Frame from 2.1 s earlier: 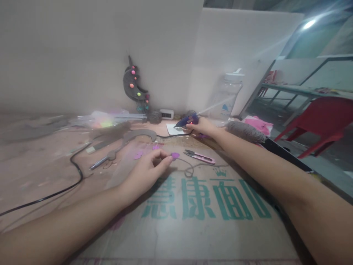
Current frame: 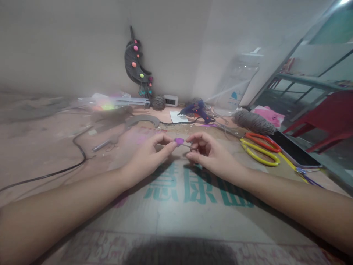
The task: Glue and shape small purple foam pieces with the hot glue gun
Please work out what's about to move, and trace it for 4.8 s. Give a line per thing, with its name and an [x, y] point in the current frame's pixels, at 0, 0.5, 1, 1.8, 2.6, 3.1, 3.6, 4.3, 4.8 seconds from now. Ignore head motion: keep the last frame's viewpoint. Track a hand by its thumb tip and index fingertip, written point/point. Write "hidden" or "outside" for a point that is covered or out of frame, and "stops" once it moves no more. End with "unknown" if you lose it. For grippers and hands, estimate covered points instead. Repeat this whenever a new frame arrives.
small purple foam piece: [179, 141] [180, 143] [182, 147] [181, 145] [184, 150] [181, 142] [180, 144] [183, 152] [181, 162]
strand of grey yarn: [188, 146] [187, 146] [189, 149] [187, 150] [190, 150] [183, 149] [184, 149] [182, 153] [181, 156]
left hand: [178, 142]/[174, 150] [180, 144]/[175, 151] [181, 148]/[177, 155] [180, 146]/[175, 153] [182, 151]/[177, 158] [181, 144]/[176, 151] [182, 148]/[175, 153] [178, 151]/[180, 138] [179, 154]/[183, 155]
right hand: [186, 155]/[187, 142] [191, 148]/[190, 149] [192, 145]/[191, 152] [190, 149]/[192, 157] [194, 142]/[187, 137] [182, 153]/[180, 152] [184, 150]/[182, 149] [182, 154]/[185, 157] [182, 165]/[185, 168]

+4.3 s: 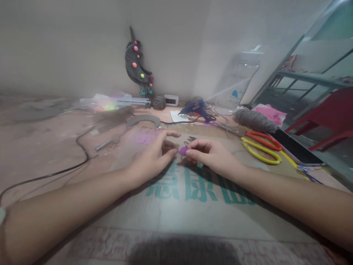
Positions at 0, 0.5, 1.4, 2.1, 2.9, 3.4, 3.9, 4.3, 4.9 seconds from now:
small purple foam piece: [184, 151] [182, 161] [186, 152] [186, 152] [185, 149] [183, 151] [183, 151] [184, 154] [186, 150]
left hand: [179, 149]/[181, 137] [180, 153]/[184, 154] [176, 145]/[177, 158] [181, 155]/[178, 158] [185, 155]/[184, 156] [183, 153]/[180, 158] [182, 154]/[181, 158] [184, 156]/[183, 160] [182, 153]/[179, 159]
right hand: [183, 153]/[186, 155] [183, 164]/[186, 167] [188, 155]/[189, 157] [188, 154]/[189, 156] [186, 148]/[190, 157] [190, 143]/[187, 151] [189, 146]/[188, 148] [187, 152]/[184, 152] [187, 148]/[188, 152]

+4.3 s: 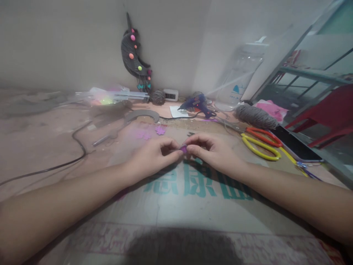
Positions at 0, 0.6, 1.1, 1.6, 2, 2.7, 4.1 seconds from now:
left hand: [183, 151]/[182, 156] [182, 148]/[178, 155] [182, 153]/[182, 157] [181, 148]/[179, 159] [182, 150]/[181, 159] [183, 150]/[183, 146] [181, 147]/[179, 152]
right hand: [186, 148]/[183, 147] [187, 144]/[188, 147] [187, 144]/[189, 151] [188, 143]/[189, 149] [186, 145]/[187, 152] [186, 147]/[187, 149] [184, 151]/[184, 155]

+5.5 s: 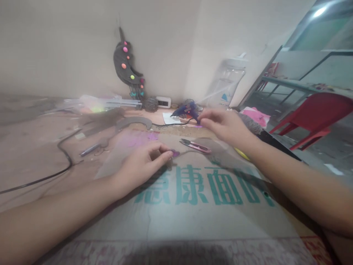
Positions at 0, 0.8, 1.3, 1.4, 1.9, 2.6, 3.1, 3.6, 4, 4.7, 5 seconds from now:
pink thread snips: [196, 146] [189, 123] [182, 148] [182, 150] [181, 152] [187, 139] [183, 140] stops
right hand: [200, 122]/[198, 122] [199, 124]/[188, 122] [187, 148]/[175, 141] [185, 150]/[174, 143] [184, 152]/[172, 148] [189, 141]/[178, 136] [189, 140]/[181, 132] [177, 150]/[178, 155] [176, 156]/[179, 162] [179, 150]/[180, 156] [175, 154]/[180, 160]

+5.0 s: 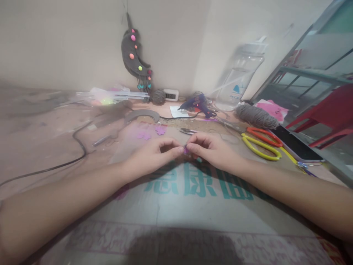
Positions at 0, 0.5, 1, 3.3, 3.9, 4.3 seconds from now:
blue hot glue gun: [196, 103] [196, 103] [196, 103] hidden [215, 143] [214, 144]
small purple foam piece: [185, 149] [179, 138] [179, 139] [177, 138] stops
strand of grey yarn: hidden [183, 147] [181, 153] [188, 142] [193, 148] [193, 150]
left hand: [185, 149]/[182, 156] [181, 139]/[176, 149] [180, 140]/[179, 144] [176, 136]/[172, 142] stops
right hand: [184, 147]/[189, 152] [185, 153]/[186, 156] [183, 166]/[182, 163] unknown

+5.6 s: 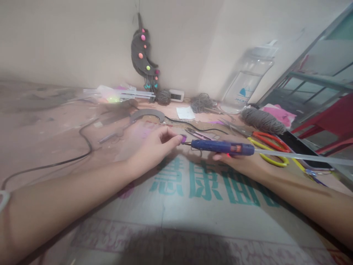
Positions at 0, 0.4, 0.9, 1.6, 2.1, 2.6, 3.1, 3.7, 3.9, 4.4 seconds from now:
blue hot glue gun: [222, 148] [223, 147] [224, 146] [225, 145] [223, 113] [222, 90] [200, 104] [203, 104] stops
strand of grey yarn: [200, 153] [201, 153] [200, 152] [200, 150] [194, 138] [197, 149] [197, 150] [195, 146] stops

